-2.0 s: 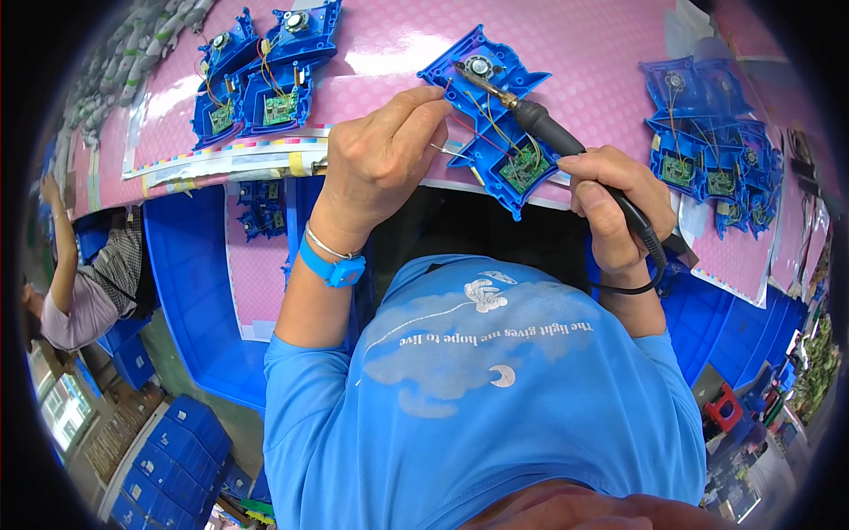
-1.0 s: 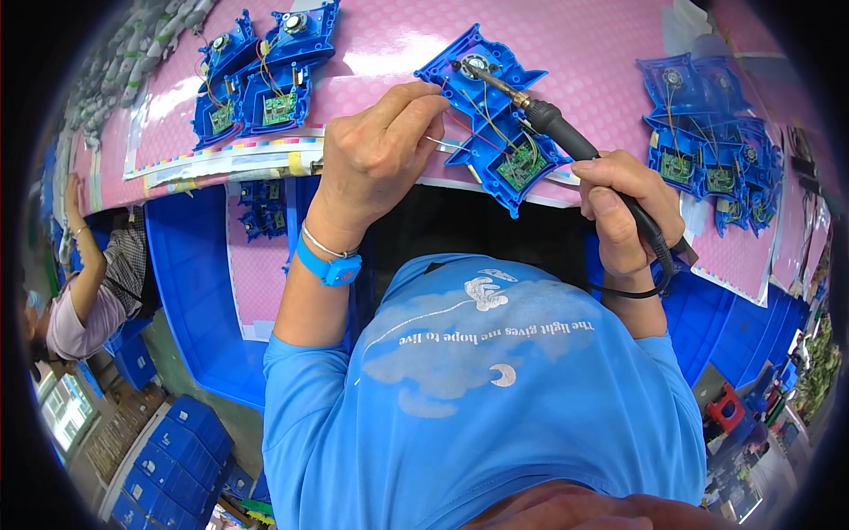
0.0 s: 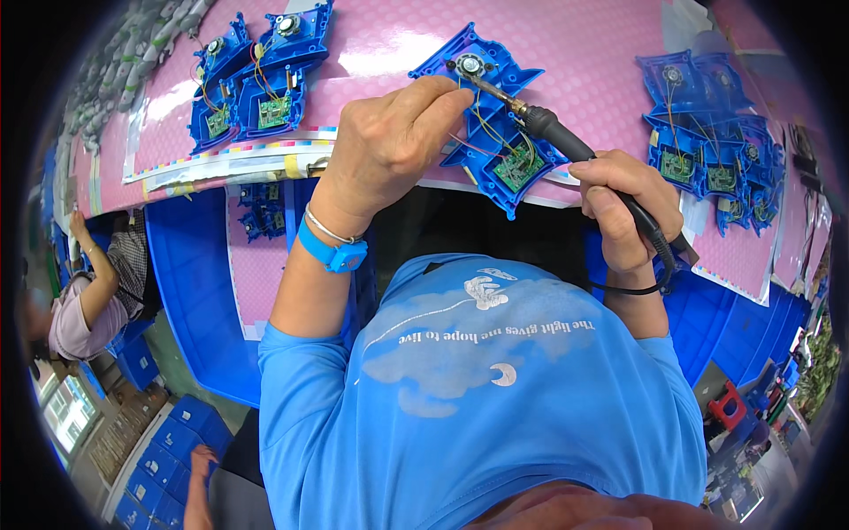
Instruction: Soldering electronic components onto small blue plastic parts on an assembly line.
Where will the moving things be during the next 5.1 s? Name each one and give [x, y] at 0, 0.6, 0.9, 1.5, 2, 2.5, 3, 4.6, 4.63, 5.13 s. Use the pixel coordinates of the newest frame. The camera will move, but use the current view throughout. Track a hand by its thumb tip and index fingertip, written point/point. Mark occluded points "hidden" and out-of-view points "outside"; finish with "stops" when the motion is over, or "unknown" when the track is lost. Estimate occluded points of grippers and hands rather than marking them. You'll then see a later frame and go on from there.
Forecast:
black soldering iron: [553, 131] [555, 131] [570, 131] [574, 131] [627, 131] [675, 165] [727, 187] [606, 123] [600, 120] [591, 117]
blue plastic housing with speaker and circuit board: [487, 121] [487, 121] [487, 121] [487, 121] [487, 121] [478, 96] [360, 63] [274, 68] stops
blue plastic housing with speaker and circuit board: [674, 122] [674, 122] [674, 122] [674, 122] [674, 122] [674, 122] [674, 122] [489, 122] stops
left hand: [447, 115]/[464, 97] [456, 112]/[468, 94] [446, 115]/[465, 92] [447, 115]/[468, 93] [453, 162]/[481, 140] [415, 86]/[445, 82] [306, 71]/[330, 61] [457, 161]/[470, 131] [448, 168]/[454, 128] [427, 128]/[405, 76]
right hand: [594, 194]/[577, 161] [593, 194]/[579, 163] [605, 200]/[595, 173] [608, 201]/[599, 174] [658, 206]/[647, 168] [690, 230]/[688, 199] [725, 248]/[726, 217] [583, 181]/[599, 155] [577, 178]/[591, 152] [557, 168]/[564, 147]

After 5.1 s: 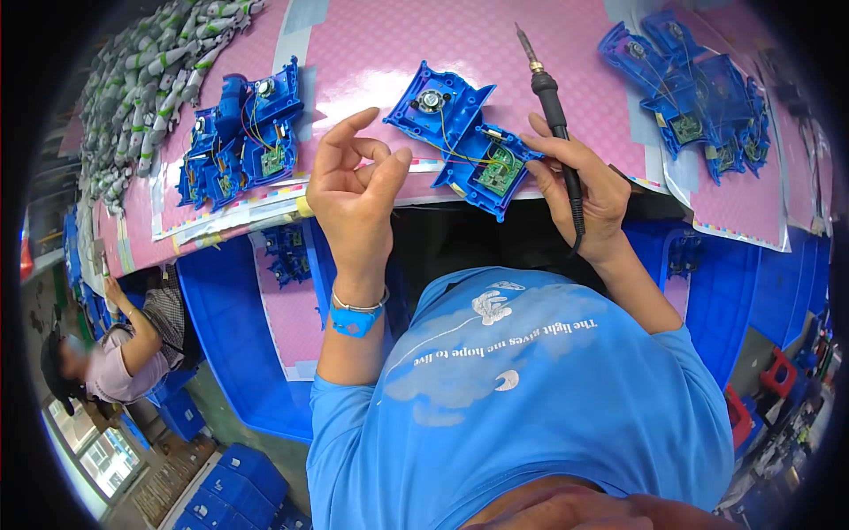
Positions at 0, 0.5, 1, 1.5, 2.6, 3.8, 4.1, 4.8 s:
black soldering iron: [552, 106] [495, 94] [556, 65] [546, 127] [513, 147] [491, 143] [492, 143] [498, 139]
thin silver solder wire: hidden hidden [443, 146] [409, 133] [402, 131] [395, 133] [396, 133] [434, 161]
left hand: [408, 152]/[380, 112] [484, 233]/[449, 115] [407, 175]/[408, 165] [395, 149]/[388, 143] [393, 153]/[388, 160] [385, 157]/[381, 162] [383, 152]/[376, 150] [409, 157]/[413, 139]
right hand: [536, 162]/[534, 141] [494, 187]/[493, 154] [545, 150]/[551, 124] [574, 201]/[565, 171] [558, 195]/[536, 171] [540, 183]/[519, 162] [540, 182]/[519, 162] [549, 182]/[528, 160]

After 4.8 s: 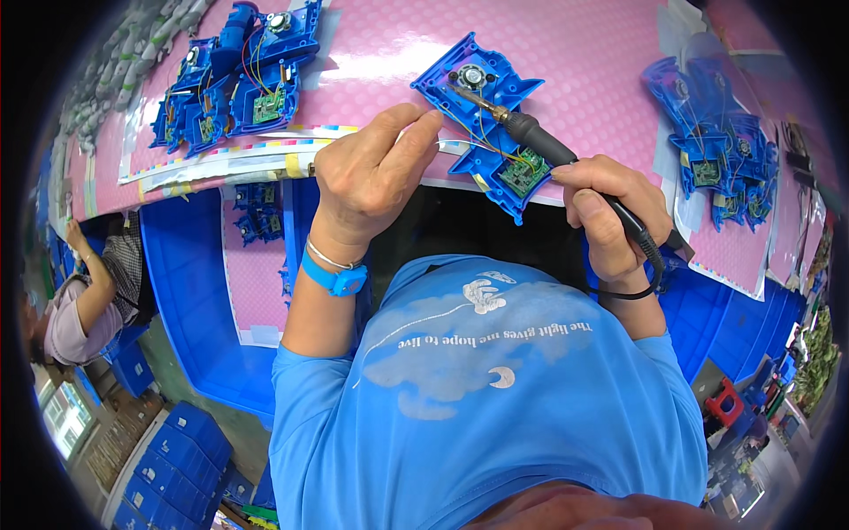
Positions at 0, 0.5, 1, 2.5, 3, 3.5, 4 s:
black soldering iron: [537, 138] [531, 138] [538, 139] [555, 142] [562, 144] [566, 143] [613, 138]
thin silver solder wire: [454, 142] [452, 126] [449, 124] hidden hidden hidden hidden
left hand: [425, 130]/[439, 113] [430, 125]/[439, 110] [428, 125]/[439, 111] [458, 132]/[465, 108] [454, 125]/[465, 110] [460, 137]/[470, 120] [449, 152]/[475, 133]
right hand: [582, 198]/[562, 167] [567, 194]/[555, 169] [582, 201]/[562, 170] [590, 205]/[579, 177] [604, 210]/[584, 176] [602, 208]/[589, 180] [648, 205]/[635, 177]

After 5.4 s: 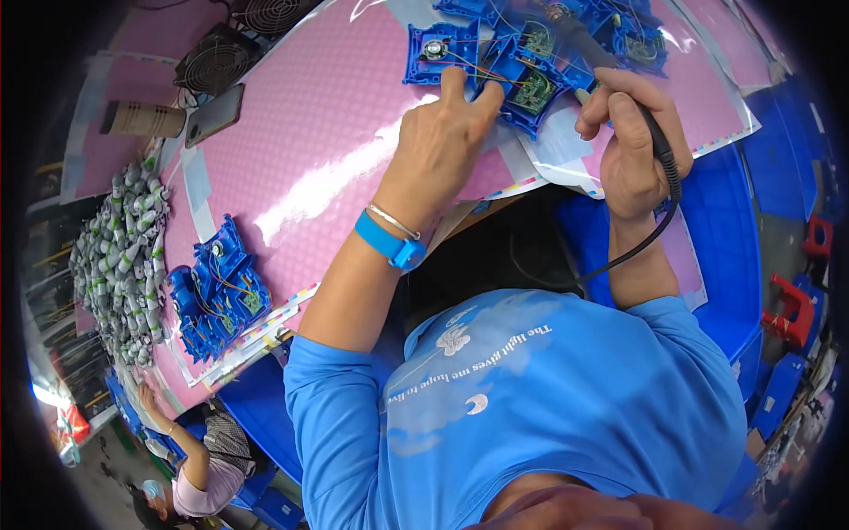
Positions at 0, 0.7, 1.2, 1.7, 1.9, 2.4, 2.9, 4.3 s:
black soldering iron: [584, 45] [404, 155] [389, 164] [359, 227] [370, 239] [369, 243] [366, 240] [348, 241]
blue plastic housing with speaker and circuit board: [486, 73] [357, 222] [344, 234] stops
left hand: [479, 119]/[493, 92] [364, 256]/[354, 234] [318, 270]/[299, 243] [298, 260]/[304, 246] [309, 254]/[300, 249] [318, 253]/[307, 246] [320, 253]/[307, 245] [318, 271]/[301, 252]
right hand: [620, 100]/[600, 74] [427, 212]/[404, 197] [407, 219]/[388, 212] [410, 277]/[386, 253] [424, 281]/[401, 266] [414, 279]/[401, 257] [412, 269]/[393, 257] [390, 259]/[377, 249]

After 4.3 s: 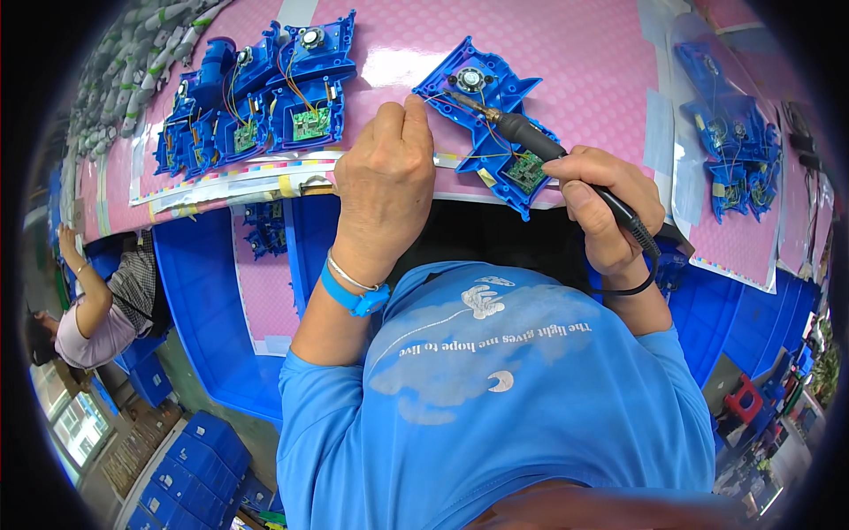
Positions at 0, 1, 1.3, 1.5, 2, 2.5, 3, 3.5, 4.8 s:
black soldering iron: [529, 138] [566, 132] [563, 135] [541, 138] [535, 135] [537, 136] [543, 136] [559, 136] [567, 138]
thin silver solder wire: [432, 97] [452, 124] [457, 133] [452, 141] [451, 138] [450, 137] [448, 135] hidden hidden
left hand: [411, 140]/[416, 107] [427, 123]/[446, 101] [429, 123]/[440, 111] [431, 124]/[437, 117] [431, 127]/[434, 120] [429, 126]/[434, 120] [430, 125]/[436, 117] [440, 158]/[459, 144] [460, 127]/[470, 110]
right hand: [567, 188]/[555, 169] [609, 196]/[592, 170] [606, 198]/[588, 172] [588, 190]/[568, 160] [578, 182]/[558, 154] [584, 188]/[563, 154] [591, 193]/[571, 158] [602, 195]/[584, 171] [610, 201]/[591, 172]

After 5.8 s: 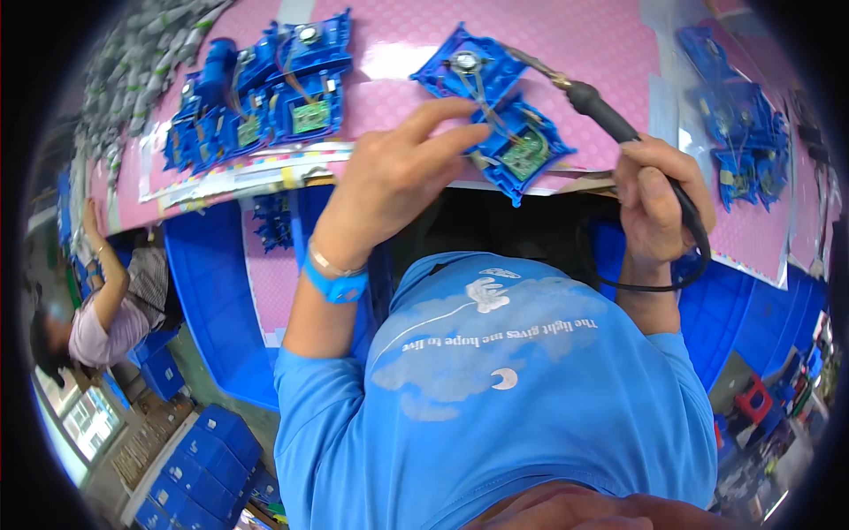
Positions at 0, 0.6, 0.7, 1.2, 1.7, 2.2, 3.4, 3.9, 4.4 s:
black soldering iron: [600, 111] [629, 138] [613, 137] [763, 147] [787, 167] [765, 151] [672, 96] [575, 103] [584, 149]
blue plastic housing with speaker and circuit board: [494, 111] [331, 75] [283, 93] [287, 84] stops
blue plastic housing with speaker and circuit board: hidden hidden hidden [752, 115] [713, 92] [641, 79] [490, 113] [498, 133] [495, 135]
bunch of blue plastic housings: [743, 132] [743, 132] [743, 132] [743, 132] [717, 141] [680, 119] [683, 97] [665, 94] [665, 94]
left hand: [463, 159]/[482, 136] [286, 91]/[305, 74] [240, 108]/[264, 86] [617, 155]/[660, 155] [668, 81]/[708, 91] [588, 62]/[616, 71] [447, 145]/[479, 122] [467, 176]/[461, 143] [423, 122]/[427, 91]
right hand: [644, 175]/[627, 145] [658, 205]/[646, 169] [643, 203]/[632, 165] [747, 168]/[754, 154] [781, 168]/[790, 159] [738, 141]/[758, 134] [617, 159]/[650, 139] [525, 201]/[555, 152] [603, 231]/[595, 199]

